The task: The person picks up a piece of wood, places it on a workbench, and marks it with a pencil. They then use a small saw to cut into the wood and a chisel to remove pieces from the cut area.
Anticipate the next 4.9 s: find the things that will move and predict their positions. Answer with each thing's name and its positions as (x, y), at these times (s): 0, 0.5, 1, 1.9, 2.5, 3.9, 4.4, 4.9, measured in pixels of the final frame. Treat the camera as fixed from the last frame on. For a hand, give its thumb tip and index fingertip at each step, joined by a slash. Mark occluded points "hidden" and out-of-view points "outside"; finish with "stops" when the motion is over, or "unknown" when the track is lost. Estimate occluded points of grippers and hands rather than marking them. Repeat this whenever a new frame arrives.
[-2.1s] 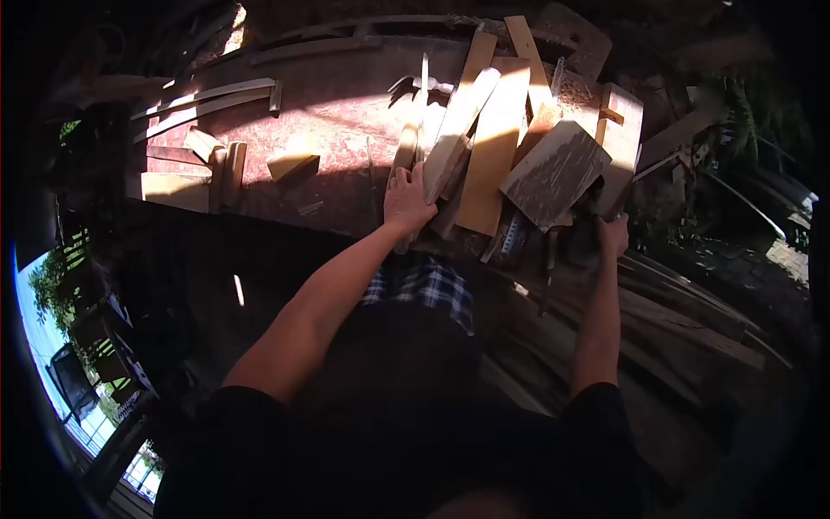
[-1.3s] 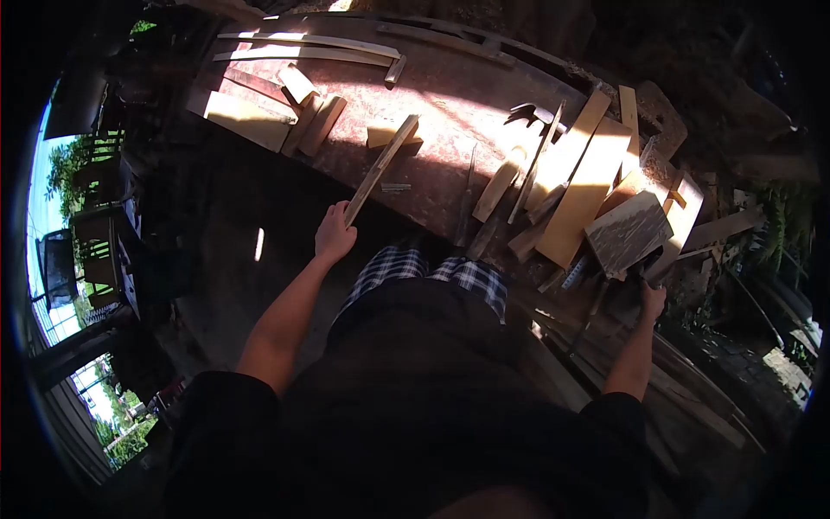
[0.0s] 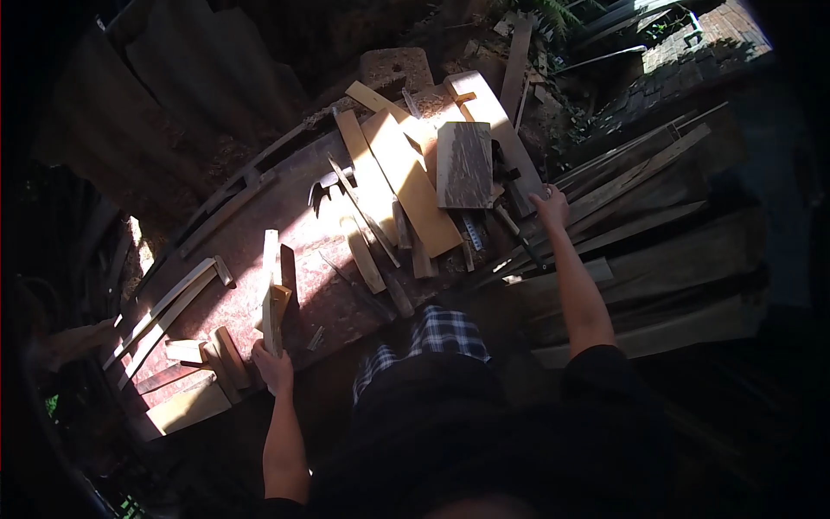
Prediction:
long pale wood strip: (271, 292) (308, 305) (284, 309) (208, 320) (210, 397) (240, 277) (239, 342) (263, 480)
wide notched wooden board: (499, 136) (496, 117) (539, 135) (298, 320) (260, 314) (275, 301) stops
small yellow wood block: (280, 301) (280, 301) (280, 301) (244, 353) (245, 416) (259, 294) (258, 286) (258, 286)
left hand: (282, 352)/(264, 341) (328, 358)/(310, 351) (316, 363)/(295, 363) (255, 369)/(225, 366) (264, 427)/(237, 427) (262, 314)/(233, 304) (267, 387)/(241, 382) (321, 498)/(299, 508)
right hand: (531, 196)/(547, 187) (514, 172)/(529, 154) (566, 168)/(559, 176) (383, 356)/(378, 320) (269, 266)/(257, 262) (429, 340)/(430, 334) (425, 307)/(423, 302) (401, 257)/(391, 241)

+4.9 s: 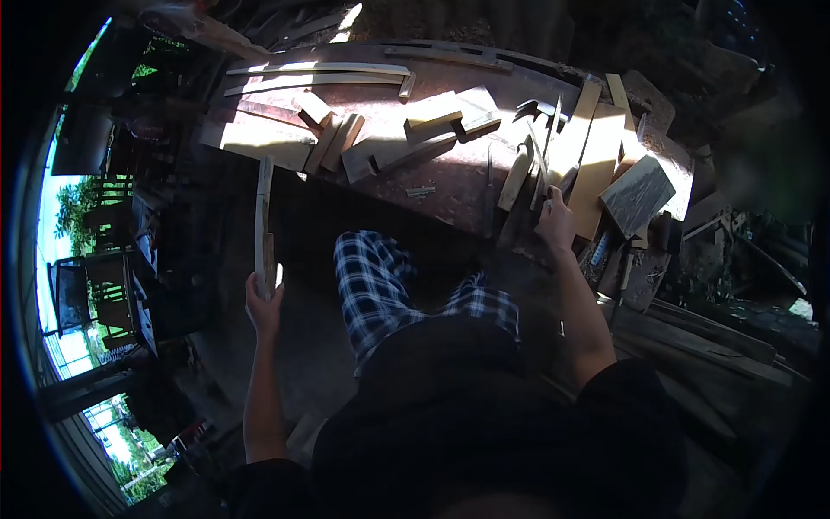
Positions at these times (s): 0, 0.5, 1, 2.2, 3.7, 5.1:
long pale wood strip: (263, 224) (227, 152) (398, 116) (435, 100) stops
small narrow-bladed hand saw: (523, 197) (523, 197) (523, 197) (507, 108) (484, 94) (474, 103)
left hand: (281, 285)/(256, 272) (231, 216)/(207, 198) (376, 144)/(371, 117) (440, 116)/(441, 82) (462, 90)/(460, 87) (463, 87)/(458, 88)
right hand: (545, 202)/(549, 186) (548, 208)/(552, 191) (539, 207)/(544, 195) (499, 128)/(499, 131) (480, 120)/(485, 125) (491, 130)/(495, 133)

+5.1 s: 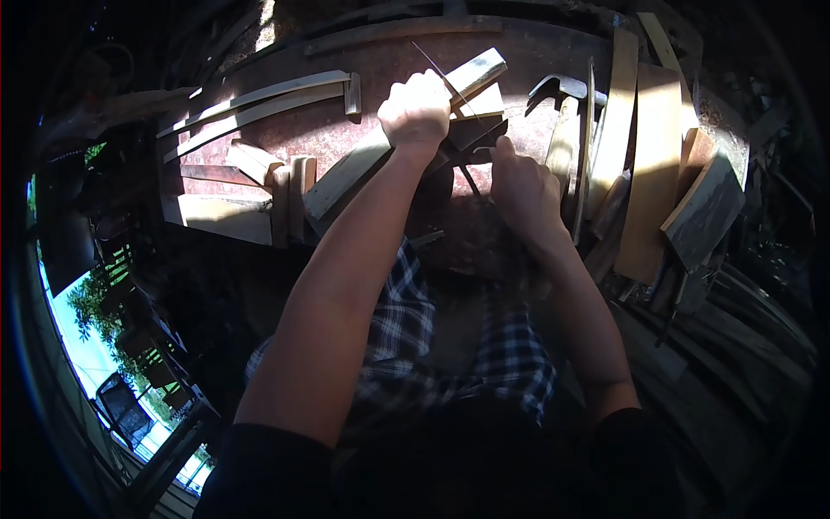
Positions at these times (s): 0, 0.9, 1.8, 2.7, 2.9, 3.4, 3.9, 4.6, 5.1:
small narrow-bladed hand saw: (460, 101) (473, 122) (480, 131) (482, 138) (454, 93) (455, 93) (457, 96) (471, 117) (460, 100)
right hand: (502, 160)/(509, 160) (514, 192)/(518, 191) (512, 203)/(516, 202) (510, 207)/(514, 205) (480, 143)/(489, 145) (482, 145)/(487, 143) (488, 152)/(493, 150) (506, 190)/(508, 185) (492, 165)/(496, 161)

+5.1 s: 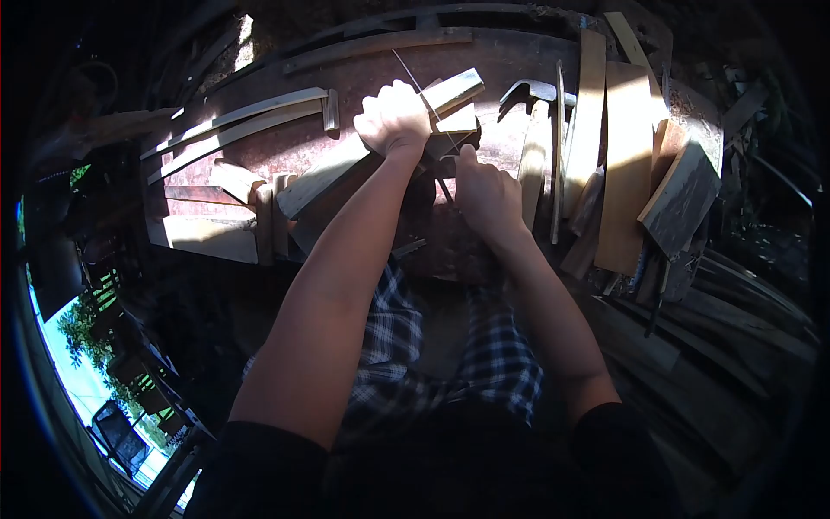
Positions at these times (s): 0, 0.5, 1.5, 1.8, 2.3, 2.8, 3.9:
small narrow-bladed hand saw: (433, 110) (426, 101) (425, 99) (448, 131) (440, 120) (435, 112) (426, 100)
right hand: (466, 171)/(471, 167) (450, 147)/(461, 147) (448, 148)/(459, 150) (475, 198)/(487, 200) (468, 186)/(478, 188) (462, 174)/(472, 175) (455, 161)/(462, 159)

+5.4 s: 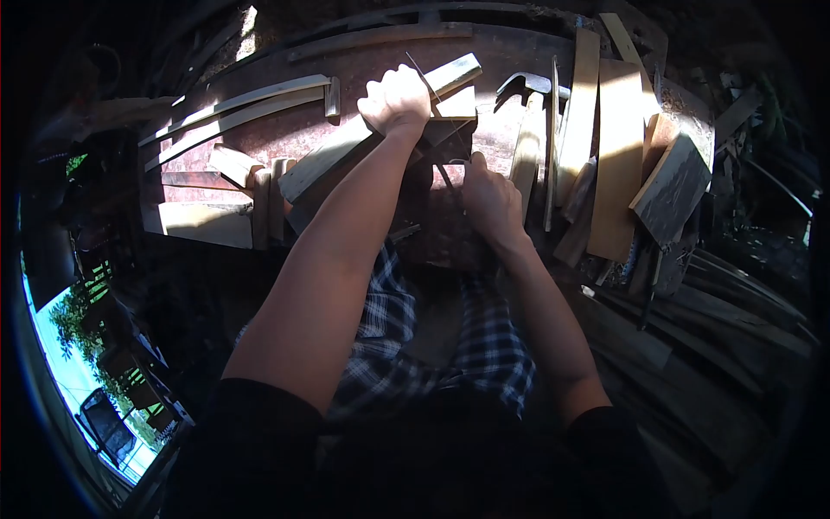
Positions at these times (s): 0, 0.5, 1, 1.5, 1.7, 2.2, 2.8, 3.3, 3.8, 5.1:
long pale wood strip: (376, 125) (369, 140) (363, 136) (380, 135) (380, 135) (376, 136) (381, 126) stops
small narrow-bladed hand saw: (444, 108) (463, 119) (467, 70) (481, 69) (490, 73) (491, 56) (502, 57) (443, 96) (440, 97) (436, 88)
left hand: (410, 83)/(404, 83) (396, 94)/(391, 97) (400, 88)/(393, 80) (416, 87)/(411, 78) (415, 90)/(413, 81) (420, 116)/(397, 87) (421, 93)/(411, 74) (421, 85)/(413, 87) (419, 81)/(414, 89) (415, 86)/(410, 88)
right hand: (472, 177)/(478, 174) (471, 164)/(478, 167) (457, 120)/(467, 136) (454, 121)/(455, 146) (462, 111)/(463, 130) (458, 73)/(463, 88) (474, 73)/(476, 90) (464, 157)/(471, 157) (464, 169)/(470, 167) (457, 143)/(466, 140)

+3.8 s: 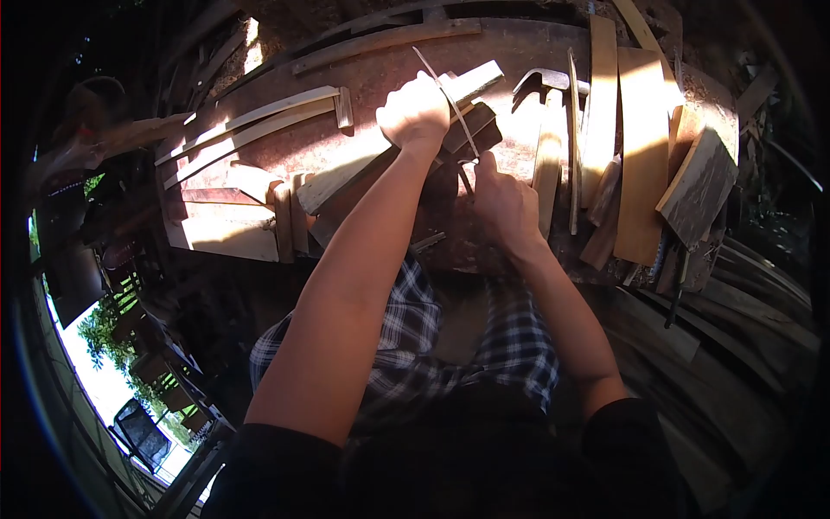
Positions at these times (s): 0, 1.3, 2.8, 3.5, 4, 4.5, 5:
small narrow-bladed hand saw: (453, 105) (447, 95) (469, 126) (456, 107) (464, 122) (462, 120) (447, 103)
right hand: (483, 179)/(490, 176) (474, 153)/(484, 148) (504, 197)/(508, 192) (479, 174)/(488, 175) (485, 191)/(496, 192) (493, 189)/(504, 188) (476, 161)/(489, 159)

